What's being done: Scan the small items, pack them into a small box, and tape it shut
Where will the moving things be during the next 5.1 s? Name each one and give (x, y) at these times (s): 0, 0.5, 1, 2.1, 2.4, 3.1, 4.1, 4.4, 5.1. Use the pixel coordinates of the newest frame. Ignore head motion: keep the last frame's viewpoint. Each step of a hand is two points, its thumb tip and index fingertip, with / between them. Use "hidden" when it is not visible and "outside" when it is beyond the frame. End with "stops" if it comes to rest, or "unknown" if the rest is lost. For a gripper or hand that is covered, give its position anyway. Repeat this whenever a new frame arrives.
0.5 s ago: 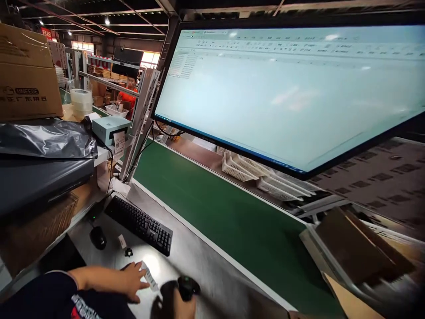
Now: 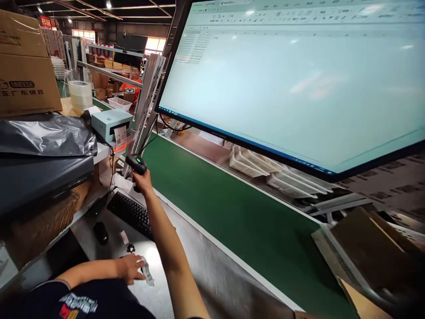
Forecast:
black barcode scanner: (137, 167) (178, 258) (177, 296) stops
small plastic bag with barcode label: (147, 272) (136, 265) (141, 266) (142, 274) (145, 275) (150, 274) (151, 276) (150, 279) (149, 281)
small black part: (131, 248) (131, 248) (131, 248) (130, 242) (130, 241) (141, 249) (155, 270) (150, 275) (155, 274)
left hand: (138, 295)/(143, 286) (142, 262)/(138, 260) (144, 268)/(139, 255) (136, 255)/(139, 249) (127, 242)/(133, 242) (142, 249)/(144, 252) (148, 281)/(150, 268) (148, 282)/(149, 270) (147, 285)/(157, 275)
right hand: (130, 171)/(132, 173) (173, 271)/(176, 271) (148, 276)/(154, 267) (143, 277)/(146, 274) (145, 274)/(147, 270) (155, 267)/(153, 264) (157, 269)/(154, 278) (156, 270)/(152, 272) (154, 277)/(152, 276)

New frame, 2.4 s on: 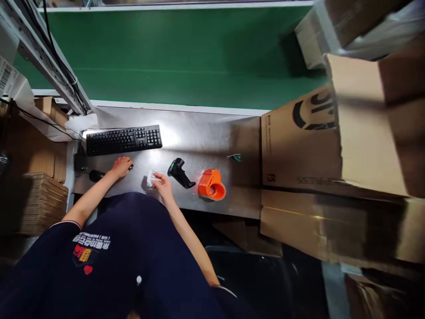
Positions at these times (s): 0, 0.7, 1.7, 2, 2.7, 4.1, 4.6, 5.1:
small plastic bag with barcode label: (152, 179) (153, 179) (153, 182) (153, 184) (153, 186) (143, 186) (146, 188) (152, 178)
small black part: (130, 167) (137, 170) (154, 176) (152, 181) (156, 178) (147, 176) (147, 183) hidden
left hand: (128, 169)/(133, 166) (136, 170)/(141, 169) (150, 189)/(149, 178) (151, 189)/(149, 179) (152, 190)/(157, 178) (148, 178)/(143, 175) (152, 177)/(145, 178) (155, 177)/(148, 179)

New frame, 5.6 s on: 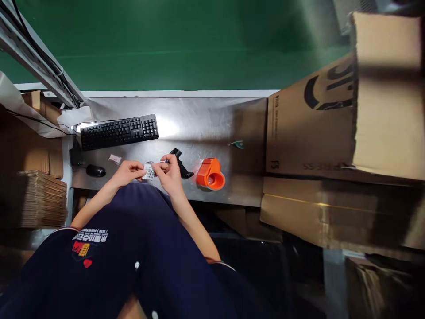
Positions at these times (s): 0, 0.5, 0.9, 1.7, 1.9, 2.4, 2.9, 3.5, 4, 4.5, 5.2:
small plastic bag with barcode label: (149, 171) (147, 180) (150, 174) (144, 172) (143, 173) (144, 175) (149, 172) (149, 170) (148, 173) (147, 170) (149, 175)
small pinkish-white packet: (115, 159) (115, 159) (118, 161) (139, 170) hidden hidden hidden hidden hidden hidden hidden
left hand: (150, 173)/(145, 173) (148, 178)/(147, 180) (117, 166)/(121, 160) (146, 177)/(143, 170) (147, 179)/(144, 172) (148, 182)/(146, 172) (150, 178)/(152, 167) (148, 175)/(151, 167) (145, 174)/(150, 168) (148, 179)/(153, 165) (150, 180)/(154, 171)
right hand: (149, 164)/(157, 162) (147, 180)/(149, 178) (148, 170)/(148, 168) (143, 169)/(146, 171) (145, 171)/(146, 173) (148, 174)/(148, 168) (147, 167)/(157, 159) (150, 171)/(155, 167) (144, 172)/(151, 170) (144, 172)/(150, 171) (148, 173)/(151, 174)

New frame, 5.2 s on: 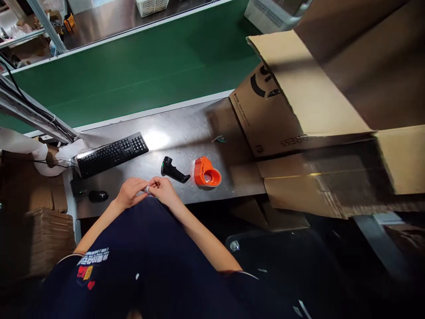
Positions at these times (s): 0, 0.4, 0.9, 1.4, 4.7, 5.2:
small plastic bag with barcode label: (146, 189) (141, 186) (141, 187) (145, 193) hidden (150, 174)
stack of flattened cardboard boxes: hidden hidden hidden hidden (349, 192) (336, 175)
left hand: (148, 194)/(150, 185) (143, 182)/(141, 183) (141, 180)/(138, 183) (146, 187)/(143, 190) (342, 155)/(317, 161) (304, 151)/(300, 144)

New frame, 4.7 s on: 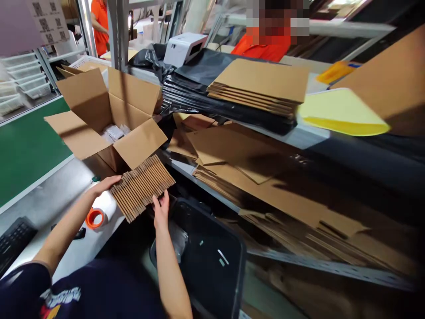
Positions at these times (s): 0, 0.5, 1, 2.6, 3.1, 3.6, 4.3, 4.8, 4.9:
stack of flattened cardboard boxes: (142, 187) (136, 180) (137, 180) (133, 194) stops
small cardboard box: hidden hidden hidden (157, 201) (40, 289) (22, 303) (33, 310) stops
left hand: (121, 174)/(125, 178) (116, 177)/(116, 171) (139, 188)/(136, 174) (67, 212)/(66, 204) outside/(22, 309) outside/(4, 303) outside outside/(21, 318) outside/(21, 318)

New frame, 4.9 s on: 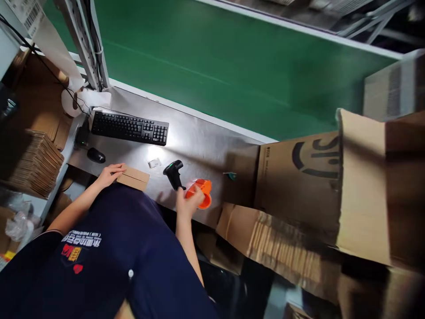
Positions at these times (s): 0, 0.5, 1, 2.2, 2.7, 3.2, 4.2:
orange tape dispenser: (201, 193) (203, 191) (146, 180) (152, 185) (149, 182) (149, 176) (166, 192)
small cardboard box: (133, 178) (140, 177) (135, 175) (139, 171) (137, 169) (137, 165) (130, 159)
left hand: (122, 172)/(125, 170) (132, 168)/(136, 161) (135, 166)/(137, 164) (125, 156)/(126, 159) (130, 159)/(133, 161) (133, 172)/(139, 157) (131, 173)/(142, 165)
right hand: (175, 186)/(186, 182) (192, 191)/(195, 193) (143, 186)/(146, 189) (150, 189)/(156, 194) (148, 186)/(155, 192) (146, 180)/(149, 185) (163, 193)/(168, 199)

